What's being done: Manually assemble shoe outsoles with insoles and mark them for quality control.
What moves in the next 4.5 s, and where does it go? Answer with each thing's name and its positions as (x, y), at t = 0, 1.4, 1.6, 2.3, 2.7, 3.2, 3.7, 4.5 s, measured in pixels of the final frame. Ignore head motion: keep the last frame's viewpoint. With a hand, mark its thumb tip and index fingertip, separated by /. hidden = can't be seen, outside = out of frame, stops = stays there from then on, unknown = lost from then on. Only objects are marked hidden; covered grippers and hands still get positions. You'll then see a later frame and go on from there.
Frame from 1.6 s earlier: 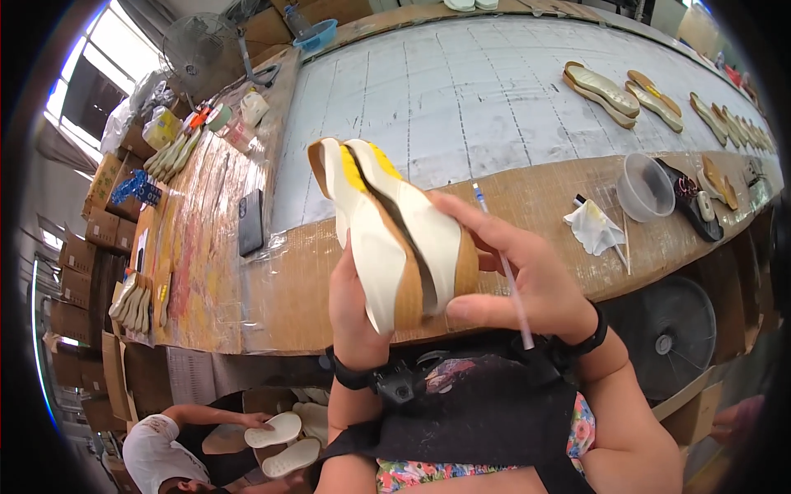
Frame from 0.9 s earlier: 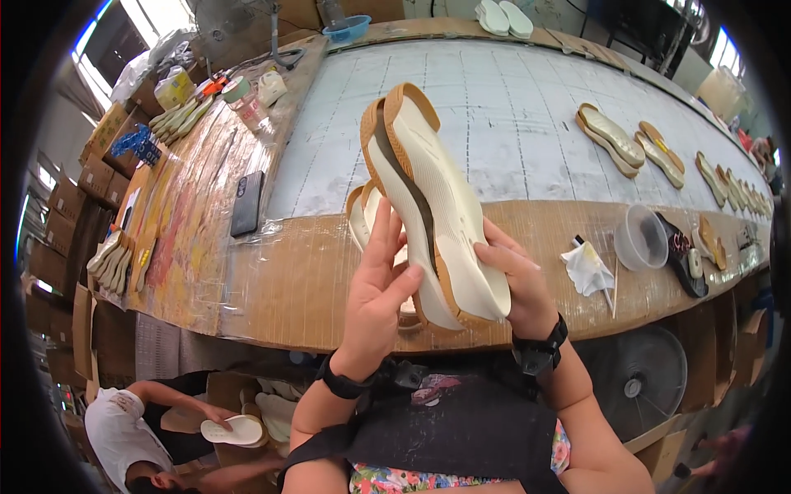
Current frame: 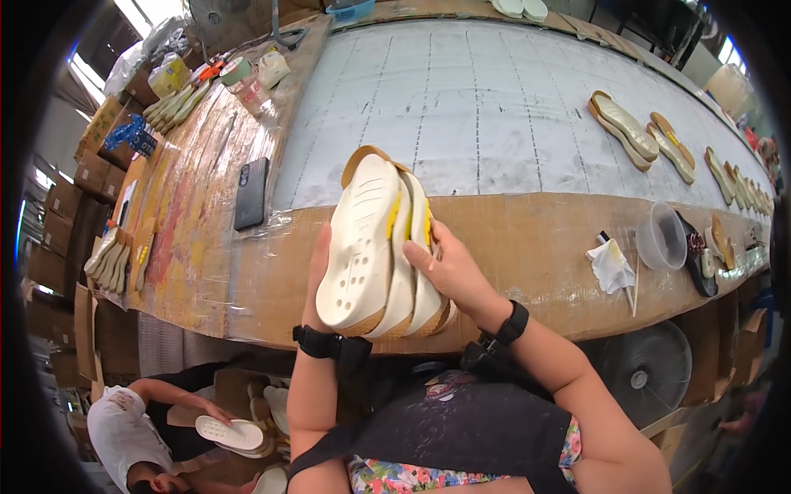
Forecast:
pair of white and tan shoe soles: (368, 245) (362, 275) (352, 266) (298, 353) (287, 438) (289, 428) (275, 462) hidden
pair of white and tan shoe soles: (425, 266) hidden (356, 373) (294, 405) (267, 418) (267, 416) (274, 437) hidden
left hand: (327, 228)/(374, 224) (277, 328)/(298, 275) (272, 350)/(287, 290) (294, 372)/(288, 351) (256, 440)/(262, 417) (256, 455)/(248, 430) (291, 482)/(289, 469) (352, 345)/(351, 333)
right hand: (414, 242)/(421, 221) (431, 272)/(413, 278) (430, 278)/(417, 268) (322, 313)/(317, 318) (298, 389)/(292, 389) (301, 389)/(296, 389) (271, 431)/(274, 429) (432, 219)/(420, 226)

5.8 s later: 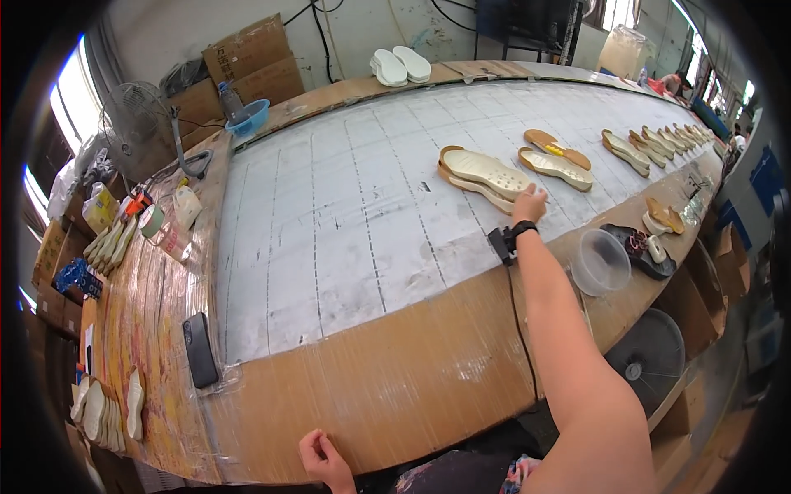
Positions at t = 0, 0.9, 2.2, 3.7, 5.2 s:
pair of white and tan shoe soles: (484, 177) (416, 197) (371, 446) (355, 416) (363, 390)
left hand: (322, 436)/(320, 432) (349, 426)/(330, 411) (360, 452)/(376, 417) (342, 424)/(330, 405) (310, 433)/(306, 432)
right hand: (528, 183)/(533, 187) (459, 225)/(445, 221) (424, 448)/(393, 415) (414, 265)/(407, 264) (562, 151)/(561, 152)

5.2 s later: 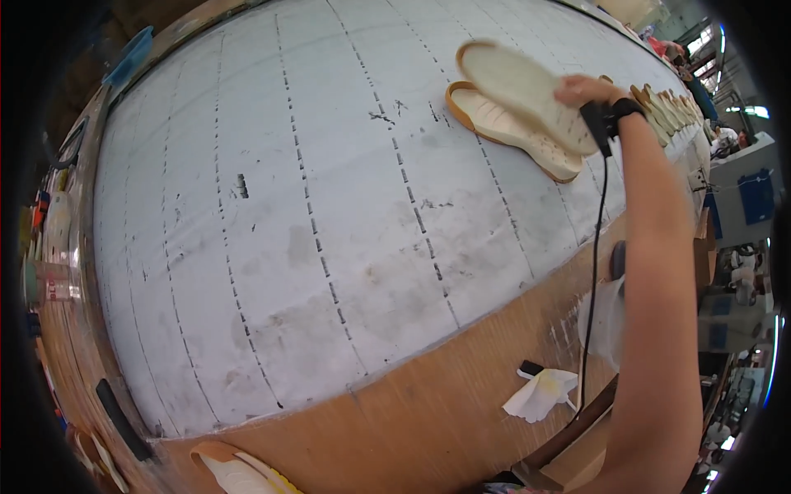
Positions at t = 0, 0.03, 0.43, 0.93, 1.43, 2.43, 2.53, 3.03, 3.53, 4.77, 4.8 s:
pair of white and tan shoe soles: (243, 473) (243, 473) (243, 473) (243, 473) (243, 473) (243, 473) (243, 473) (327, 470) outside hidden hidden
pair of white and tan shoe soles: (525, 101) (523, 112) (483, 149) hidden hidden hidden hidden outside outside hidden hidden
thin white pen with blue tip: hidden hidden hidden outside outside outside outside outside outside (411, 328) (413, 327)
left hand: outside/(229, 492) outside/(228, 491) (232, 486)/(227, 480) outside outside outside outside outside/(268, 488) outside (346, 488)/(325, 485) (350, 485)/(324, 481)
right hand: (560, 96)/(555, 94) (557, 110)/(552, 108) (494, 126)/(491, 138) outside outside outside outside outside/(313, 473) outside (372, 330)/(352, 312) (374, 328)/(353, 310)

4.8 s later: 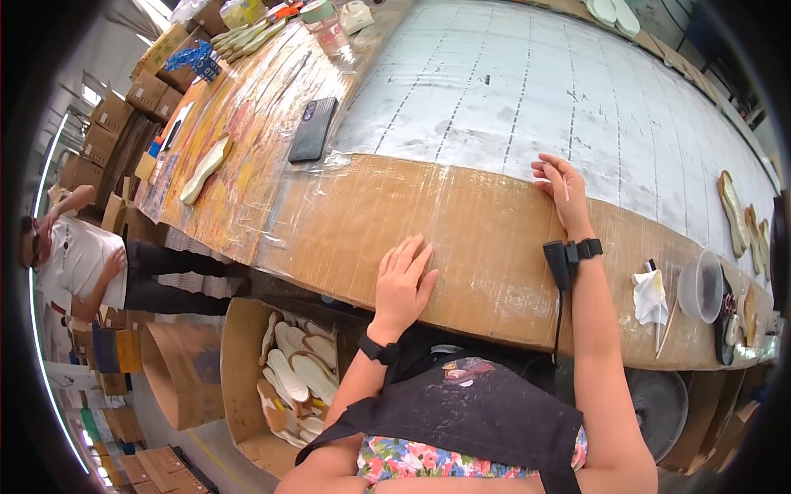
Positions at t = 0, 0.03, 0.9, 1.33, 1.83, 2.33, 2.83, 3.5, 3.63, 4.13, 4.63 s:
thin white pen with blue tip: (565, 185) (566, 186) (571, 193) (573, 196) (567, 199) (558, 201) (561, 199) (565, 202) (568, 200) (576, 194) (579, 194)
left hand: (430, 271)/(424, 248) (434, 272)/(426, 246) (363, 272)/(326, 254) (302, 281)/(283, 288) (333, 264)/(307, 253) (395, 249)/(374, 232) (398, 248)/(378, 230) (405, 250)/(385, 232) (408, 251)/(387, 233) (412, 253)/(392, 234) unknown
right hand: (548, 165)/(541, 157) (550, 165)/(542, 157) (554, 171)/(545, 164) (557, 174)/(548, 167) (554, 179)/(547, 170) (550, 184)/(544, 177) (554, 184)/(548, 177) (558, 188)/(554, 178) (560, 191)/(561, 173) (570, 199)/(588, 161) (574, 200)/(581, 164)

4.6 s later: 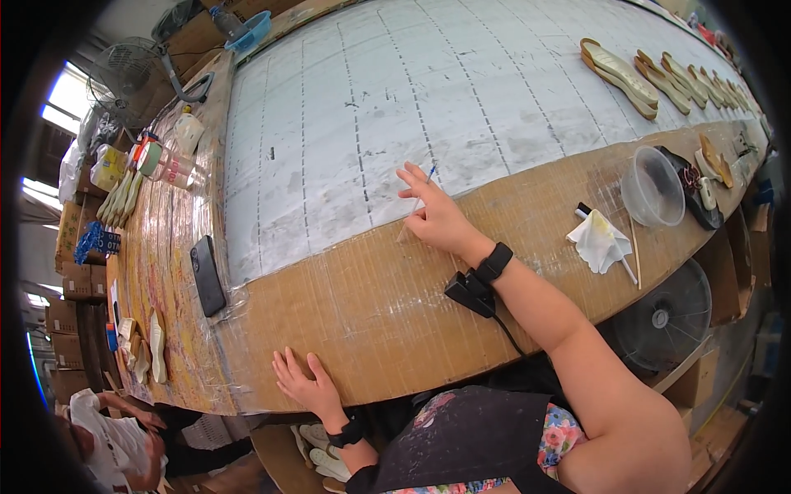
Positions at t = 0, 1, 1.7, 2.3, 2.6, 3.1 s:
thin white pen with blue tip: (417, 205) (426, 202) (437, 200) (470, 173) (480, 166) (488, 159)
right hand: (416, 214)/(399, 172) (419, 203)/(409, 188) (436, 204)/(417, 193) (451, 179)/(442, 163) (464, 176)/(455, 163) (466, 172)/(461, 155)

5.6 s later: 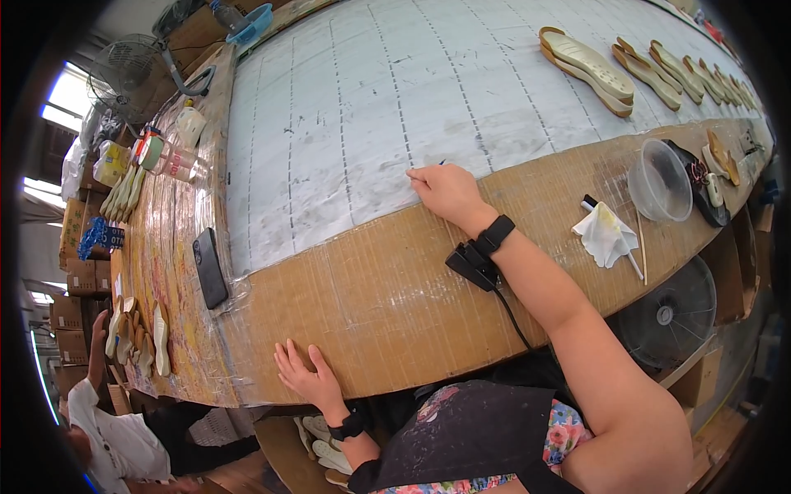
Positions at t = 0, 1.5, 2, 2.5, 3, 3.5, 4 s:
thin white pen with blue tip: (440, 164) (470, 151) (473, 152) (480, 150) (485, 149) (490, 149) hidden
right hand: (417, 182)/(412, 177) (443, 164)/(437, 159) (451, 166)/(442, 163) (457, 164)/(449, 161) (460, 165)/(455, 163) (464, 167)/(460, 165) unknown

